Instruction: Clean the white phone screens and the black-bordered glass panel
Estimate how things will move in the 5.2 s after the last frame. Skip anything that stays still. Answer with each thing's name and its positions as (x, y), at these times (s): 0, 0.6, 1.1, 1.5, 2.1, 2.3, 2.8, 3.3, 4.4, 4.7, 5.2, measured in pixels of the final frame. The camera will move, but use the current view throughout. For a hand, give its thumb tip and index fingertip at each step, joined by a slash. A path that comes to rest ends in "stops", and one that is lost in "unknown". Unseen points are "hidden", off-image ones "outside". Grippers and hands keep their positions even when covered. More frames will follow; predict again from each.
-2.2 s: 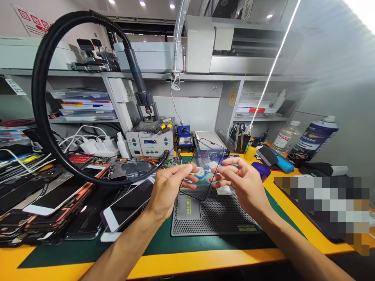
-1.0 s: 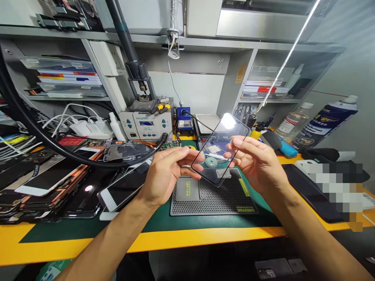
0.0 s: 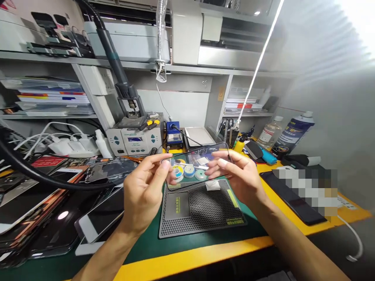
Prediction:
black-bordered glass panel: (197, 166) (200, 170) (203, 158) (201, 158) (198, 158) (197, 160) (184, 149) (192, 150) (196, 165) (194, 165) (186, 161)
left hand: (171, 163)/(171, 158) (174, 164)/(170, 157) (186, 173)/(185, 163) (180, 170)/(181, 165) (184, 170)/(181, 165) (187, 169)/(181, 160) (178, 164)/(178, 157) (187, 169)/(182, 160) (196, 182)/(184, 154) (199, 184)/(187, 156) (195, 179)/(175, 155)
right hand: (218, 161)/(214, 157) (225, 160)/(222, 150) (227, 152)/(225, 145) (225, 154)/(225, 147) (221, 158)/(220, 151) (219, 160)/(219, 152) (210, 166)/(209, 151) (212, 162)/(208, 162) (209, 171)/(211, 166) (206, 174)/(204, 154) (198, 171)/(203, 170)

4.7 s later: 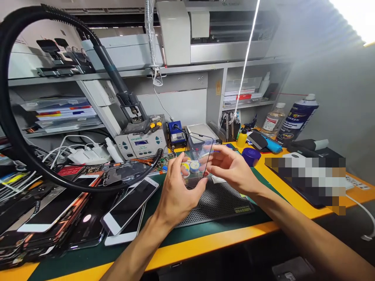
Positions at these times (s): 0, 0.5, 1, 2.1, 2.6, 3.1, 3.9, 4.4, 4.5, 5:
black-bordered glass panel: (196, 161) (189, 157) (188, 154) (196, 153) (195, 155) (195, 154) (197, 156) stops
left hand: (203, 177)/(189, 152) (200, 173)/(178, 153) (186, 168)/(176, 152) (190, 166)/(188, 160) (189, 165)/(185, 158) (190, 164)/(186, 158) (185, 161)/(187, 162) stops
right hand: (207, 168)/(205, 150) (200, 165)/(205, 164) (204, 161)/(202, 156) (210, 152)/(207, 153) (212, 154)/(209, 153) (210, 158)/(209, 152) (208, 159)/(208, 154) stops

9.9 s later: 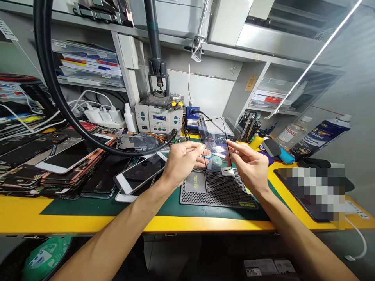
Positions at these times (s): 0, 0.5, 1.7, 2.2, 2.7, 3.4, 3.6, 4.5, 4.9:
black-bordered glass panel: (216, 144) (217, 145) (219, 150) (226, 143) (228, 143) (223, 155) (224, 158) (218, 155) (223, 147)
left hand: (207, 146)/(207, 148) (209, 145)/(208, 149) (213, 148)/(211, 150) (215, 150)/(215, 154) (218, 152)/(217, 160) (208, 137)/(212, 157) (205, 133)/(211, 154) (201, 131)/(206, 144) (214, 149)/(213, 154)
right hand: (230, 151)/(225, 143) (231, 150)/(226, 142) (229, 155)/(226, 158) (236, 151)/(231, 151) (238, 150)/(232, 152) (235, 162)/(232, 173) (234, 163)/(229, 170) (229, 163)/(230, 174) (239, 151)/(228, 156)

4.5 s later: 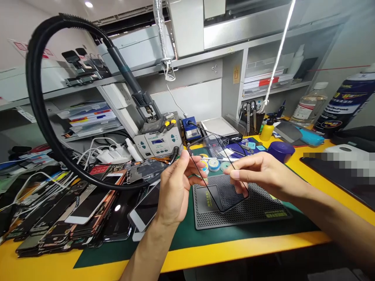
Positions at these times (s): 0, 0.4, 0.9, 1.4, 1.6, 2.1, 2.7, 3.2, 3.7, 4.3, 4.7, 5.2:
black-bordered glass panel: (217, 171) (221, 160) (227, 166) (203, 147) (200, 146) (180, 140) (185, 140) (190, 141) (196, 143) (198, 144) stops
left hand: (190, 151)/(202, 161) (212, 165)/(213, 169) (228, 181)/(223, 181) (212, 163)/(209, 164) (208, 160)/(206, 160) (193, 153)/(192, 152) (196, 154)/(196, 153) (199, 155)/(200, 156) (203, 158)/(203, 157) (205, 158)/(205, 157) stops
right hand: (233, 177)/(239, 189) (239, 160)/(231, 167) (241, 151)/(236, 165) (252, 150)/(236, 152) (248, 156)/(235, 153) (240, 160)/(230, 156) (235, 162)/(229, 161) (234, 163)/(228, 163) (235, 164)/(230, 162) (236, 166)/(231, 165) (236, 164)/(233, 164) (238, 162)/(235, 166)

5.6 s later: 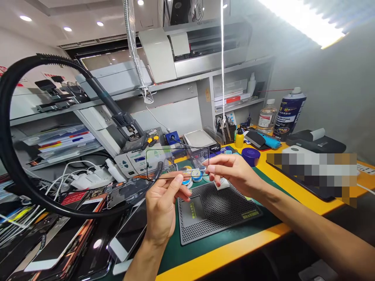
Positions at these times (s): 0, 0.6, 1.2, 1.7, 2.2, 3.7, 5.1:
black-bordered glass panel: (178, 163) (199, 174) (194, 172) stops
left hand: (183, 176)/(183, 175) (198, 185)/(200, 185) (192, 177)/(196, 178) (191, 177)/(196, 178) (191, 177)/(197, 178) (193, 177)/(197, 179) (192, 176)/(194, 177)
right hand: (207, 170)/(205, 168) (211, 164)/(208, 165) (206, 166)/(203, 162) (206, 168)/(203, 162) (206, 167)/(203, 162) (207, 169)/(205, 163) (215, 177)/(205, 164)

